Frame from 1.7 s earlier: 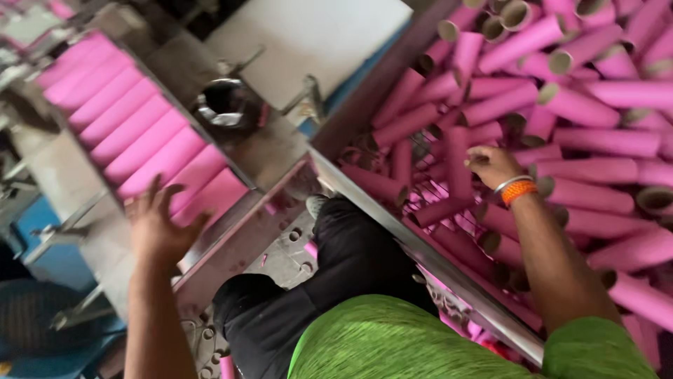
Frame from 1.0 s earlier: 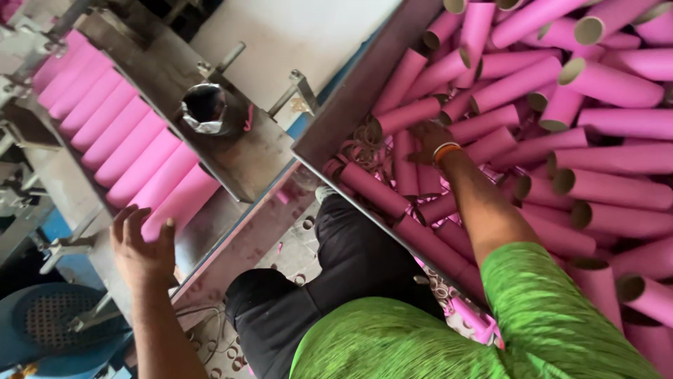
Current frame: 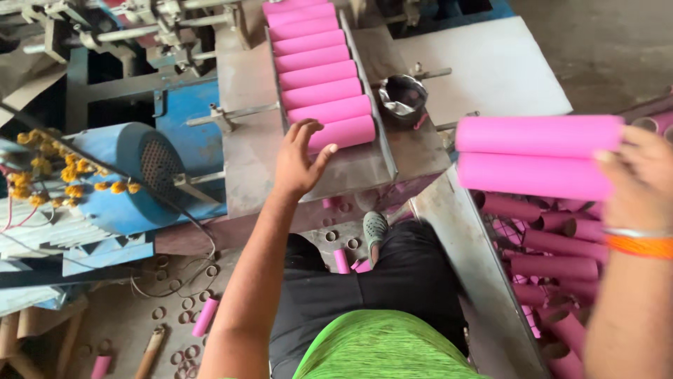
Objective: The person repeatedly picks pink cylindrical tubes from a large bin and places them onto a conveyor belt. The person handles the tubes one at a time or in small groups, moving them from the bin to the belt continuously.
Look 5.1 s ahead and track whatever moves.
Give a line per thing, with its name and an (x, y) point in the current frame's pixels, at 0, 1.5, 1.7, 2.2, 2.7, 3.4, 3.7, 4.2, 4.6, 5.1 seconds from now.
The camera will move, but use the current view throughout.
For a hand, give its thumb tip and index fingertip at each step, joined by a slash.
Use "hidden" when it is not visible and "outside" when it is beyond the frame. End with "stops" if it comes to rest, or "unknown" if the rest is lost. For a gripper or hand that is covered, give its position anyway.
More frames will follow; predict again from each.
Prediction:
pair of pink tubes: (538, 156) (344, 141) (337, 141) (343, 118) (329, 123) (324, 79) (324, 79) hidden hidden hidden
pair of pink tubes: hidden (559, 252) (559, 252) (510, 242) (569, 208) (340, 143) (349, 127) (365, 116) (375, 117) (339, 80)
pair of pink tubes: hidden hidden hidden hidden hidden hidden hidden (516, 221) (491, 208) (561, 217)
left hand: (336, 147)/(320, 125) (312, 145)/(300, 123) (307, 149)/(296, 131) (325, 148)/(309, 127) (332, 151)/(317, 132) (337, 177)/(331, 142) (328, 164)/(325, 130) (330, 150)/(317, 127) (337, 148)/(325, 124) (344, 146)/(329, 124)
right hand: (595, 164)/(607, 146) (562, 264)/(597, 255) (568, 256)/(617, 250) (542, 252)/(546, 241) (611, 208)/(614, 205) (386, 152)/(390, 144) (531, 192)/(534, 188) (486, 254)/(493, 232) (468, 205)/(465, 192) (590, 214)/(588, 213)

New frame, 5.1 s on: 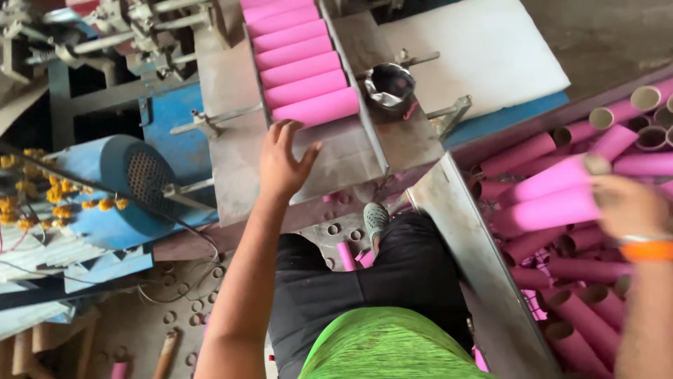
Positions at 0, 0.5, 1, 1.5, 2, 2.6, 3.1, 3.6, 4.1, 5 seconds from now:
pair of pink tubes: (549, 196) (345, 137) (322, 136) (310, 119) (314, 111) (309, 93) (309, 93) (309, 93) (309, 93) hidden
pair of pink tubes: hidden hidden hidden (534, 200) (533, 204) (513, 183) (461, 183) (573, 156) (324, 129) (298, 116)
left hand: (318, 144)/(300, 123) (333, 177)/(315, 137) (314, 170)/(298, 140) (308, 146)/(288, 122) (309, 139)/(289, 120) (324, 138)/(301, 120) (317, 141)/(301, 124) (316, 139)/(295, 119) (334, 168)/(318, 128) (291, 144)/(271, 123)
right hand: (577, 191)/(575, 190) (395, 126)/(385, 114) (523, 168)/(522, 159) (524, 220)/(535, 212) (539, 213)/(560, 203) (557, 177)/(551, 178) (481, 171)/(480, 162) (623, 150)/(621, 146) (357, 104)/(360, 102) (528, 216)/(545, 189)

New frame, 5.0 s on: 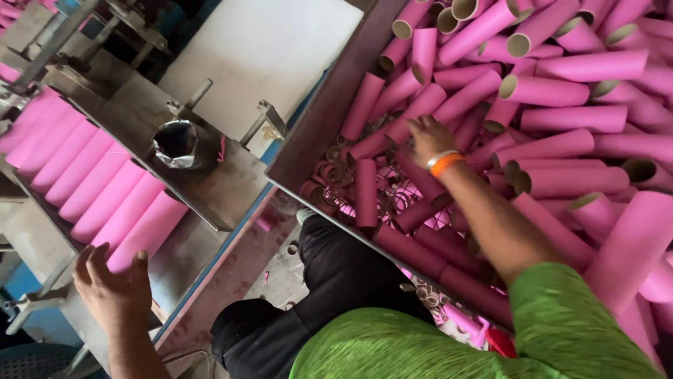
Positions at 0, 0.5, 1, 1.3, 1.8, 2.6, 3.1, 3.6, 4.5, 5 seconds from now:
pair of pink tubes: (139, 222) (131, 213) (120, 198) (120, 198) (120, 198) hidden hidden hidden hidden hidden
pair of pink tubes: (394, 128) (392, 136) (384, 168) (389, 167) (156, 208) (147, 220) (138, 215) (68, 208) stops
pair of pink tubes: hidden hidden hidden hidden hidden (395, 172) (405, 189) (425, 176) (372, 67) (165, 208)
left hand: (145, 256)/(107, 255) (147, 252)/(113, 247) (145, 242)/(114, 238) (142, 246)/(111, 242) (180, 254)/(123, 227) (165, 239)/(120, 218) (149, 248)/(110, 240) (143, 242)/(108, 238) (133, 236)/(99, 231) (185, 242)/(140, 227)
right hand: (411, 154)/(409, 123) (395, 160)/(395, 134) (379, 168)/(375, 161) (397, 140)/(391, 138) (214, 158)/(194, 154) (406, 157)/(401, 138) (376, 159)/(376, 148) (409, 163)/(397, 139) (401, 53)/(396, 43) (169, 176)/(168, 168)

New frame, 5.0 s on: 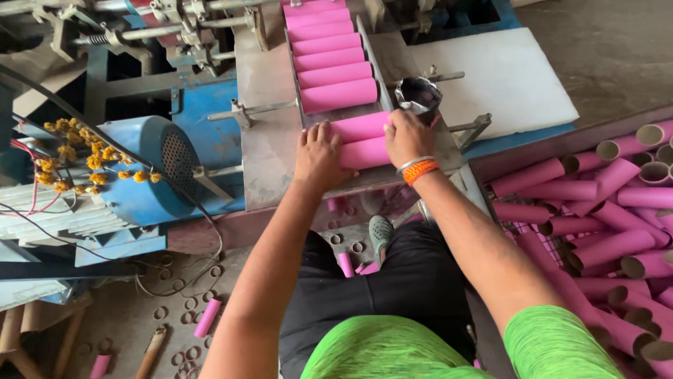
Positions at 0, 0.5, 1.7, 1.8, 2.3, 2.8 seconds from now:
pair of pink tubes: (357, 141) (350, 136) (341, 104) stops
pair of pink tubes: hidden hidden (524, 218) (538, 223) (438, 137) (364, 153)
left hand: (353, 175)/(338, 139) (354, 167)/(339, 130) (349, 144)/(330, 117) (350, 145)/(334, 117) (367, 174)/(349, 121) (349, 186)/(346, 144)
right hand: (389, 124)/(394, 119) (555, 218)/(562, 214) (554, 206)/(582, 202) (563, 206)/(586, 199) (483, 125)/(501, 105) (456, 156)/(464, 146)

